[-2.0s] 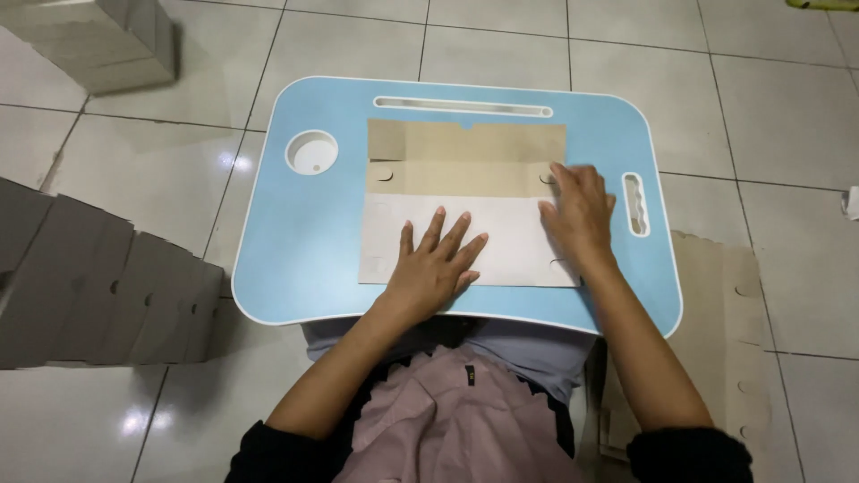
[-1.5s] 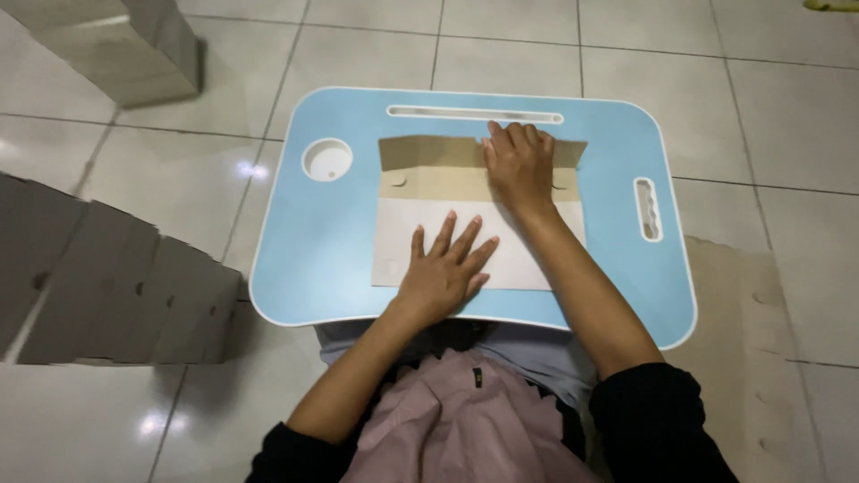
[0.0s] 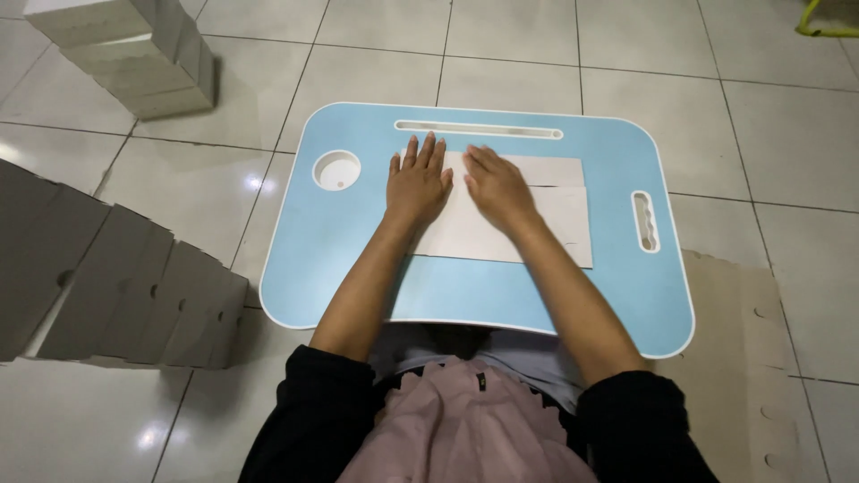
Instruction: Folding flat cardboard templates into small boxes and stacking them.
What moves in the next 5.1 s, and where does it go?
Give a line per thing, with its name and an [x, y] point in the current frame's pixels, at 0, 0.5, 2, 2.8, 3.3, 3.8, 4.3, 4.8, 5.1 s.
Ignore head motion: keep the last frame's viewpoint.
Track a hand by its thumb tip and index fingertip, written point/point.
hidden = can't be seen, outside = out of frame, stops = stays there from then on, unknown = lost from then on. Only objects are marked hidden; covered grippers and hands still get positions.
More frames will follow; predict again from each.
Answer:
left hand: [448, 171]/[439, 144] [457, 176]/[454, 149] [459, 182]/[440, 151] [489, 200]/[481, 167] [442, 186]/[432, 155] [433, 181]/[429, 154] [443, 182]/[445, 175] [459, 198]/[450, 172] [448, 208]/[455, 179]
right hand: [467, 176]/[465, 156] [529, 175]/[535, 153] [466, 181]/[475, 158] [535, 171]/[553, 152] [428, 186]/[442, 162] [575, 169]/[586, 147] [536, 193]/[540, 180] [525, 216]/[539, 190] [533, 222]/[541, 202]

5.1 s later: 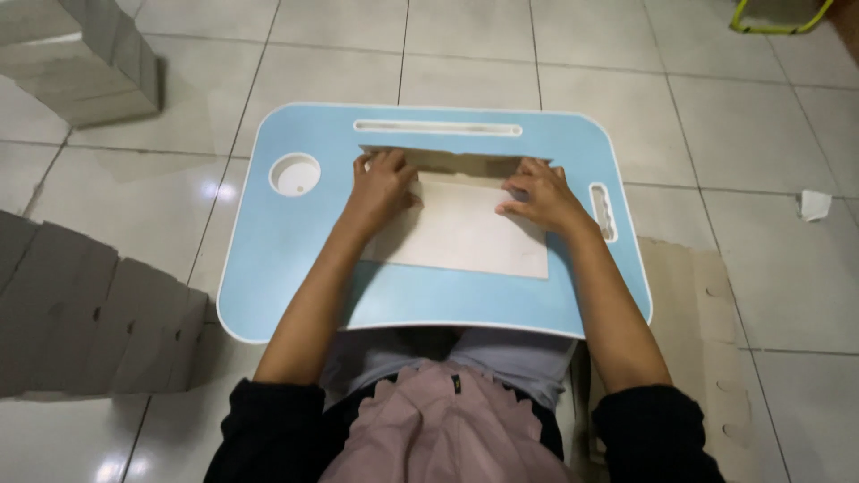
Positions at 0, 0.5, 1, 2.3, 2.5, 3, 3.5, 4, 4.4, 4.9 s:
brown and white cardboard box template: [456, 209] [455, 228] [456, 228] [458, 227] [461, 229] [466, 230] [468, 227] [450, 216] stops
left hand: [415, 202]/[420, 172] [407, 320]/[409, 313] [447, 335]/[445, 295] [359, 331]/[362, 323] [362, 328]/[361, 333] [384, 316]/[366, 278] [427, 341]/[396, 277] [472, 368]/[483, 317] [453, 342]/[489, 301] [450, 344]/[488, 302]
right hand: [500, 212]/[506, 193] [537, 319]/[529, 312] [447, 346]/[452, 301] [558, 343]/[564, 279] [568, 347]/[546, 324] [533, 308]/[532, 279] [528, 343]/[521, 315] [513, 330]/[503, 313] [579, 296]/[575, 270] [550, 268]/[541, 246]

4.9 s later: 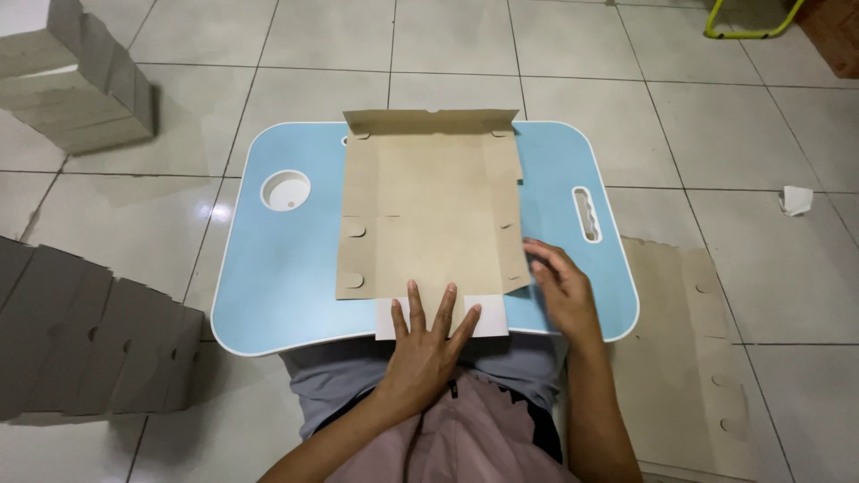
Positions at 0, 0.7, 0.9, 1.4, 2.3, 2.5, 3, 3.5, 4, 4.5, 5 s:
brown and white cardboard box template: [431, 220] [432, 222] [433, 223] [436, 221] [434, 220] [436, 220] [439, 222] [441, 227] [446, 229] [451, 236] [451, 240]
left hand: [442, 349]/[476, 305] [339, 273]/[323, 234] [354, 274]/[335, 232] [463, 311]/[469, 273] [438, 298]/[447, 252] [352, 236]/[342, 198] [398, 222]/[401, 185] [469, 249]/[466, 220] [475, 256]/[473, 225] [383, 161]/[392, 151] [367, 144]/[359, 119]
right hand: [534, 269]/[525, 248] [476, 273]/[469, 258] [478, 275]/[470, 260] [481, 275]/[468, 259] [480, 225]/[460, 197] [484, 225]/[464, 199] [482, 225]/[461, 199] [525, 176]/[538, 143] [508, 140]/[509, 119] [469, 159]/[476, 147] [459, 169]/[466, 148]

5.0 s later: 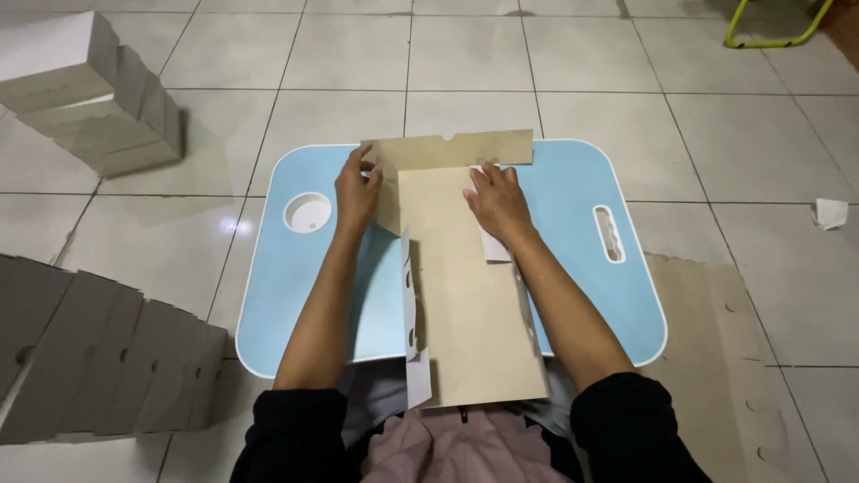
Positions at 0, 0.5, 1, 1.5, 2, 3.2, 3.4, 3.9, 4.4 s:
brown and white cardboard box template: [459, 263] [459, 261] [463, 266] [463, 267] [455, 266] [450, 271] [452, 271] [435, 270] [424, 260]
left hand: [374, 170]/[367, 145] [406, 188]/[406, 181] [413, 196]/[397, 140] [416, 186]/[412, 155] [401, 413]/[393, 385] [386, 354]/[383, 342] [383, 359]/[383, 323] [491, 384]/[488, 368] [473, 373]/[472, 349]
right hand: [467, 192]/[473, 172] [482, 185]/[493, 154] [484, 184]/[506, 135] [488, 174]/[495, 147] [534, 408]/[546, 361] [514, 361]/[523, 350] [510, 360]/[523, 365] [490, 356]/[492, 351] [498, 359]/[490, 343]

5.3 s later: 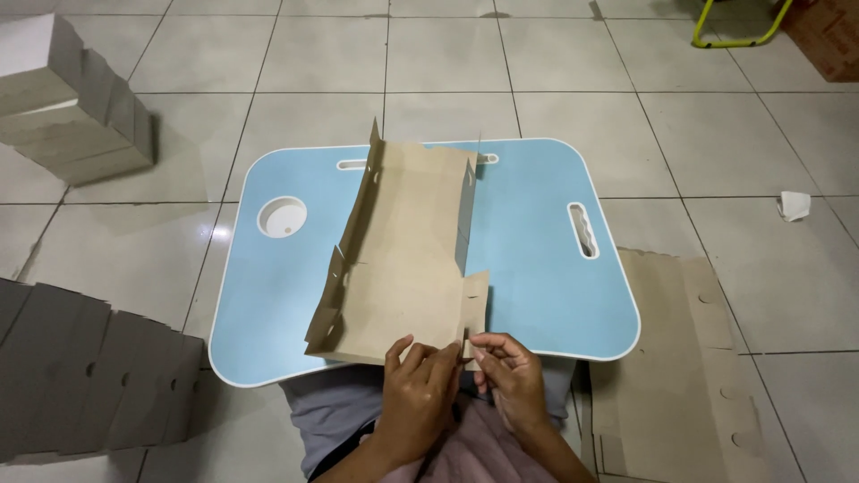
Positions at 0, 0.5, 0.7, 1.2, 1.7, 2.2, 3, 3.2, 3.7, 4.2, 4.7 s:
brown and white cardboard box template: [407, 259] [408, 260] [407, 256] [428, 256] [458, 254] [462, 257] [462, 256] [457, 254] [429, 245] [433, 246] [416, 256]
left hand: [455, 369]/[459, 343] [457, 376]/[460, 342] [452, 377]/[460, 340] [423, 339]/[422, 329] [424, 331]/[423, 317] [426, 359]/[426, 337] [434, 358]/[423, 316] [431, 353]/[421, 314] [383, 280]/[386, 256] [482, 225]/[478, 222] [472, 272]/[479, 248]
right hand: [477, 356]/[471, 341] [470, 357]/[465, 337] [477, 352]/[485, 318] [499, 339]/[490, 322] [439, 382]/[447, 340] [446, 370]/[438, 339] [450, 374]/[444, 350] [437, 380]/[433, 358] [529, 289]/[522, 284] [505, 268]/[509, 281] [496, 259]/[498, 268]

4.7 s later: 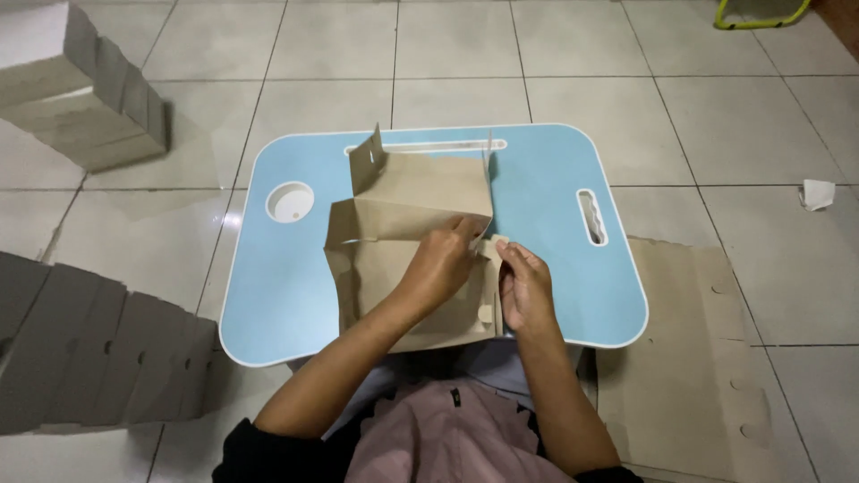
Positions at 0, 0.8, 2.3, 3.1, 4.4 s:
brown and white cardboard box template: [419, 241] [415, 239] [451, 248] [476, 273] [460, 261]
left hand: [473, 257]/[479, 233] [471, 264]/[484, 238] [359, 277]/[369, 267] [414, 288]/[409, 281] [349, 249]/[333, 230]
right hand: [498, 245]/[500, 254] [499, 243]/[498, 257] [392, 244]/[390, 247] [432, 302]/[428, 267] [564, 178]/[562, 173]

